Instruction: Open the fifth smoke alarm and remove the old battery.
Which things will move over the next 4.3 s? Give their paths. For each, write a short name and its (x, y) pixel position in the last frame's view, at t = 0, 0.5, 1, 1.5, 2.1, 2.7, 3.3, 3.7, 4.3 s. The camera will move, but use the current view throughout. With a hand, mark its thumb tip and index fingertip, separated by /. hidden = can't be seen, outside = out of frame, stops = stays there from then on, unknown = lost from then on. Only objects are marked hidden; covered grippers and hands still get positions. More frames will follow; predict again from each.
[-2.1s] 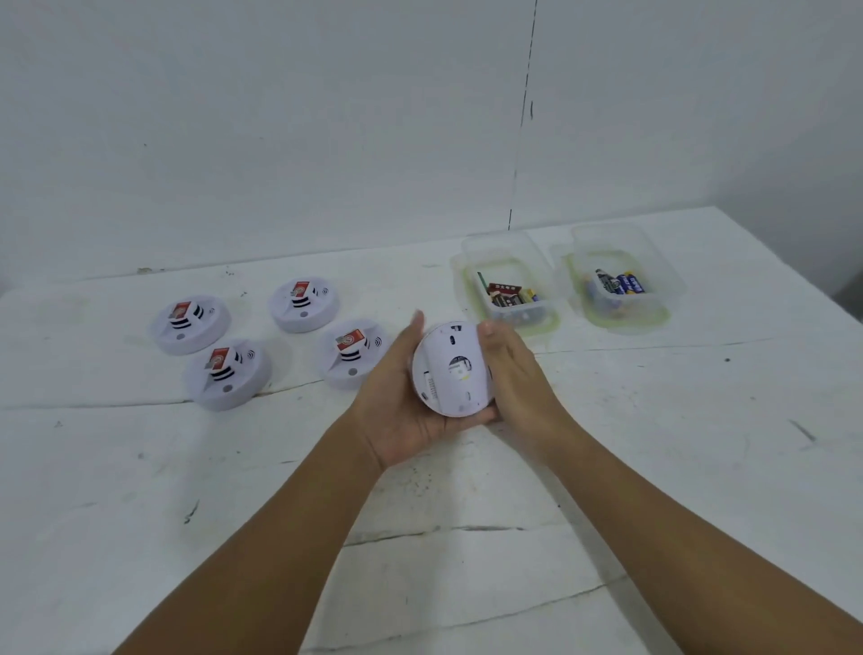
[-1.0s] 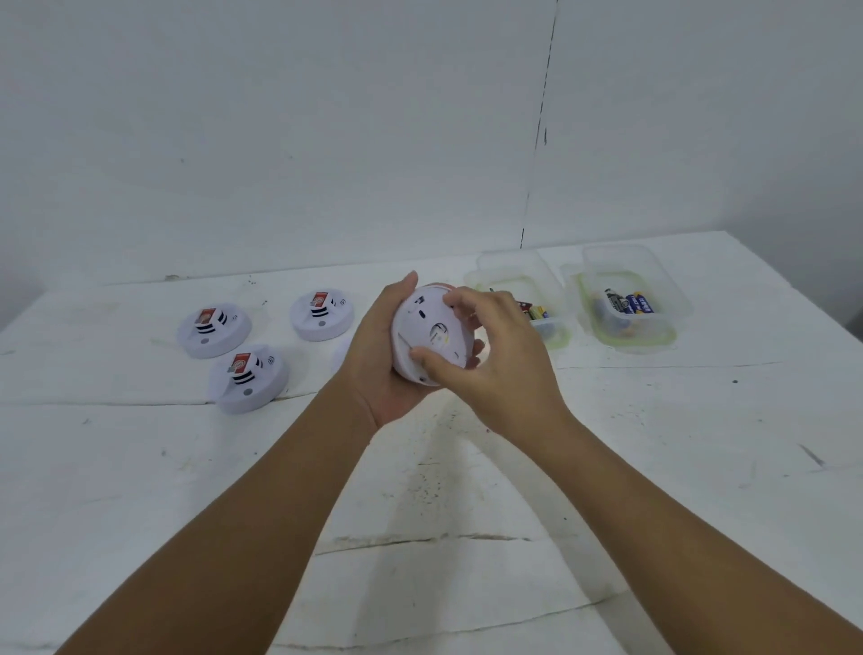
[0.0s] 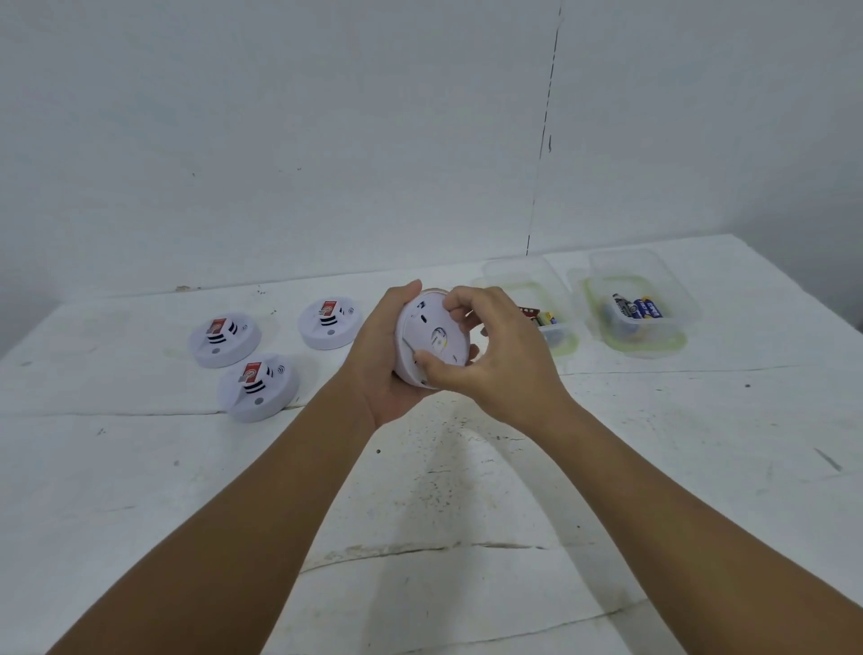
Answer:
white round smoke alarm: (430, 339) (434, 340) (435, 345) (421, 332) (406, 331) (417, 332) (419, 347) (431, 348) (417, 344)
white plastic back cover plate: (438, 338) (441, 337) (448, 344) (471, 347) (476, 415) stops
black old battery: hidden hidden hidden (420, 319) (400, 323) (413, 319) (417, 336) (434, 334) (459, 341)
black old battery: hidden hidden hidden (412, 314) (391, 318) (405, 315) (409, 332) (422, 335) (408, 327)
left hand: (421, 288)/(459, 307) (429, 286)/(463, 303) (433, 292)/(468, 311) (414, 279)/(442, 297) (391, 286)/(424, 294) (405, 282)/(439, 289) (409, 297)/(441, 307) (423, 295)/(453, 310) (409, 293)/(436, 307)
right hand: (419, 360)/(443, 310) (424, 364)/(445, 307) (432, 373)/(452, 314) (459, 372)/(474, 313) (475, 391)/(477, 367) (417, 334)/(431, 310) (413, 347)/(432, 322) (436, 315)/(457, 303) (420, 323)/(422, 315)

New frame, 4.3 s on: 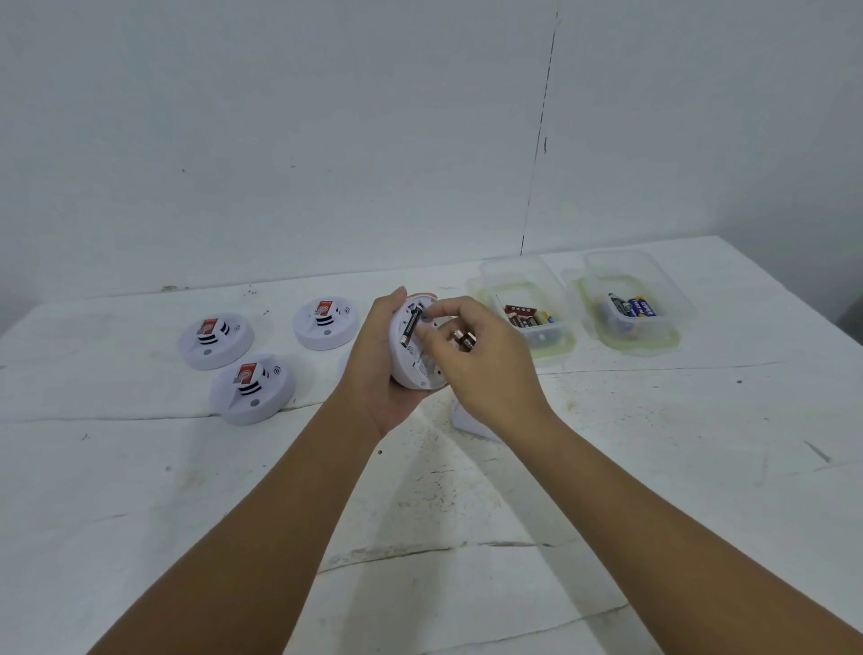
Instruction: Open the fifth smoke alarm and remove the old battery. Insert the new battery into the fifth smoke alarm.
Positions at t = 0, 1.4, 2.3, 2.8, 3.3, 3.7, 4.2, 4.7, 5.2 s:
white round smoke alarm: (421, 343) (408, 351) (479, 309) (544, 296) (542, 297) (515, 295) (463, 305) (456, 310) (458, 311)
black old battery: (464, 339) (446, 335) (561, 298) (646, 291) hidden hidden hidden hidden hidden
black old battery: (411, 325) (400, 331) (521, 278) (627, 282) hidden hidden hidden hidden hidden
left hand: (413, 291)/(440, 305) (405, 299)/(433, 319) (468, 261)/(506, 282) (546, 245)/(561, 268) (542, 245)/(563, 269) (513, 244)/(530, 264) (455, 258)/(477, 277) (449, 265)/(466, 283) (449, 266)/(468, 283)
right hand: (425, 321)/(426, 313) (403, 347)/(408, 330) (532, 295)/(518, 271) (635, 290)/(624, 279) (654, 296)/(649, 243) (641, 283)/(642, 248) (548, 289)/(535, 282) (532, 317)/(520, 316) (530, 319)/(528, 310)

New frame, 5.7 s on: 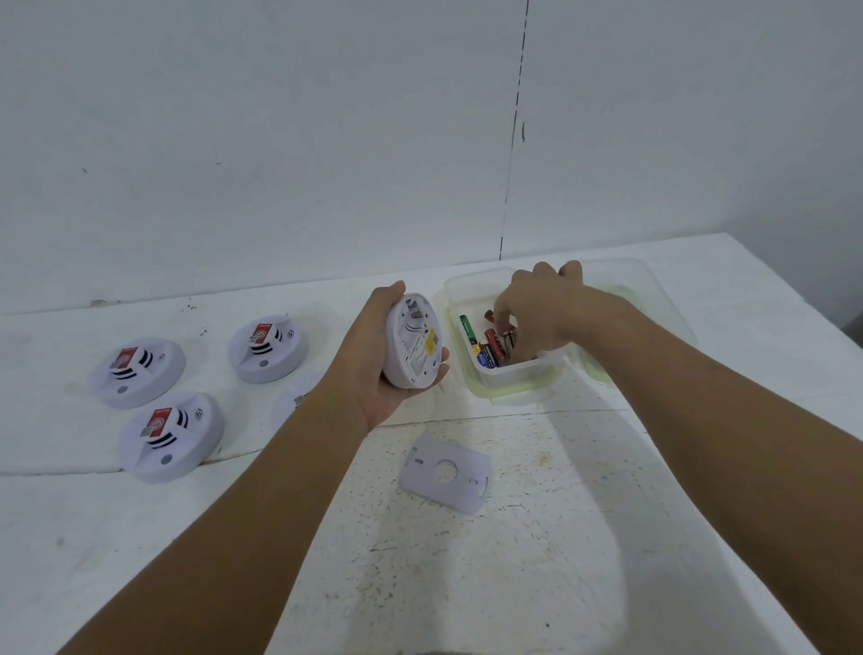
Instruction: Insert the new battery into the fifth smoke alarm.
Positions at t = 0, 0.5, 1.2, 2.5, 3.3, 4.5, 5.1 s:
white round smoke alarm: (413, 342) (408, 349) (386, 403) (413, 400) (436, 399) (409, 398) (421, 399)
black new battery: (508, 334) (486, 280) (418, 367) (408, 391) (434, 387) (406, 377) (421, 385)
left hand: (401, 290)/(429, 308) (395, 293)/(421, 313) (366, 344)/(408, 355) (394, 339)/(444, 345) (422, 338)/(467, 346) (397, 334)/(445, 351) (410, 333)/(462, 358)
right hand: (514, 354)/(501, 331) (484, 284)/(471, 273) (394, 381)/(398, 351) (412, 377)/(416, 355) (451, 376)/(447, 351) (408, 381)/(415, 346) (424, 371)/(428, 350)

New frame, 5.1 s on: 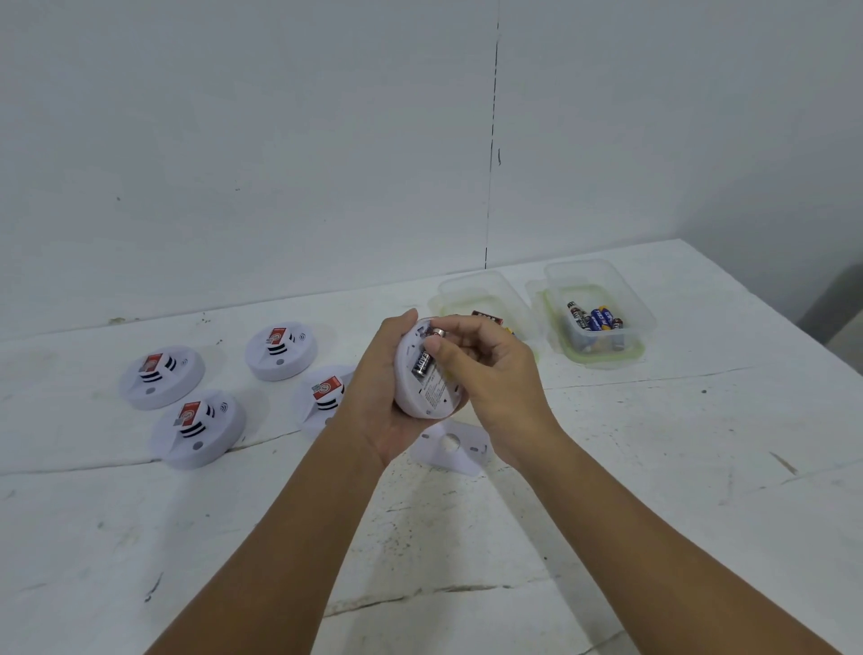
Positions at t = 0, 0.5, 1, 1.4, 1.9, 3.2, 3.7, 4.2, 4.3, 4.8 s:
white round smoke alarm: (427, 369) (435, 369) (440, 368) (434, 366) (427, 359) (420, 335) (421, 336) (409, 339) (412, 347) (399, 383)
black new battery: (427, 355) (433, 353) (438, 355) (431, 358) (424, 355) (416, 325) (417, 326) (401, 328) (405, 337) hidden
black new battery: hidden hidden hidden hidden hidden (480, 339) (479, 333) (465, 264) (441, 281) (398, 357)
left hand: (416, 316)/(460, 331) (419, 315)/(461, 326) (428, 313)/(462, 327) (422, 314)/(459, 325) (417, 306)/(451, 318) (409, 290)/(438, 303) (410, 293)/(440, 306) (393, 292)/(422, 302) (399, 298)/(432, 311) (387, 330)/(426, 336)
right hand: (430, 342)/(432, 326) (441, 347)/(442, 327) (447, 339)/(449, 327) (441, 340)/(448, 341) (433, 338)/(429, 344) (488, 346)/(474, 335) (483, 347)/(478, 324) (454, 286)/(478, 248) (425, 306)/(456, 265) (378, 386)/(417, 343)

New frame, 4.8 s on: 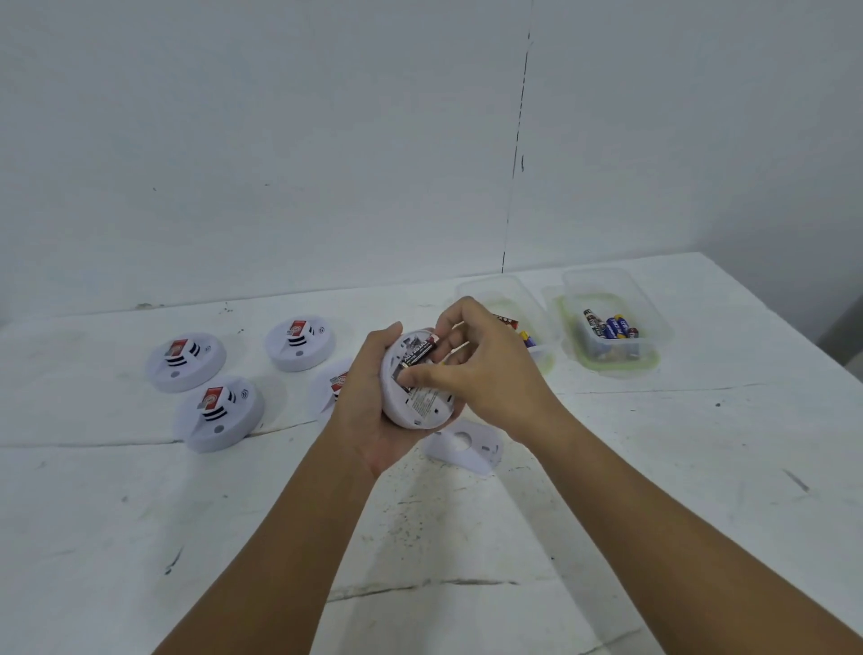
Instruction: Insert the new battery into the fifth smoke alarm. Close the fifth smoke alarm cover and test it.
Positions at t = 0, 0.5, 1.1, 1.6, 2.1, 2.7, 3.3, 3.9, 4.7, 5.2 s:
white round smoke alarm: (417, 380) (408, 400) (429, 407) (436, 402) (438, 398) (428, 393) (420, 393) (419, 393) (391, 394) (380, 387)
white plastic back cover plate: (462, 444) (462, 444) (462, 444) (462, 444) (462, 444) (462, 444) (462, 444) (462, 444) (450, 437) (465, 403)
black new battery: (418, 354) (401, 380) (423, 389) (437, 380) (449, 369) (423, 373) (415, 373) (413, 377) (390, 382) (376, 375)
left hand: (407, 327)/(445, 335) (393, 350)/(425, 360) (418, 353)/(444, 366) (424, 350)/(458, 366) (427, 345)/(462, 358) (415, 341)/(448, 353) (408, 341)/(442, 355) (407, 345)/(439, 354) (376, 345)/(407, 352) (364, 337)/(393, 344)
right hand: (398, 380)/(437, 341) (393, 402)/(404, 361) (418, 382)/(431, 364) (431, 384)/(447, 362) (443, 376)/(460, 357) (423, 396)/(423, 372) (413, 390)/(410, 371) (411, 389)/(415, 373) (438, 466)/(450, 408) (455, 431)/(466, 369)

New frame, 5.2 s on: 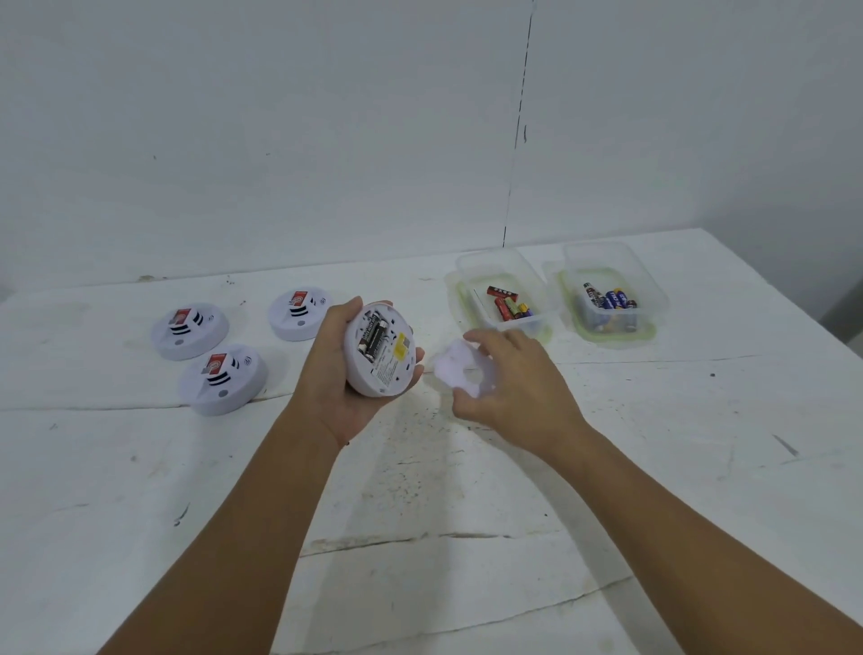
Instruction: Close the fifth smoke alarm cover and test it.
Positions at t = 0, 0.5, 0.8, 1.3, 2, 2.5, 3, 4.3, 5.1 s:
white round smoke alarm: (380, 351) (412, 354) (410, 352) (409, 345) (410, 338) (411, 331) (443, 349) (439, 366) (443, 376)
white plastic back cover plate: (464, 369) (424, 350) (422, 346) (424, 332) (429, 317) (433, 315) hidden hidden hidden
left hand: (365, 301)/(393, 310) (396, 303)/(432, 314) (395, 298)/(432, 312) (393, 292)/(430, 305) (398, 287)/(434, 304) (403, 276)/(438, 298) (414, 328)/(412, 299) (400, 346)/(415, 333) (409, 363)/(415, 342)
right hand: (453, 396)/(465, 337) (410, 380)/(410, 327) (407, 373)/(409, 329) (407, 365)/(407, 326) (404, 348)/(425, 294) (417, 337)/(426, 299) (467, 343)/(461, 322) (454, 388)/(455, 330) (463, 395)/(446, 354)

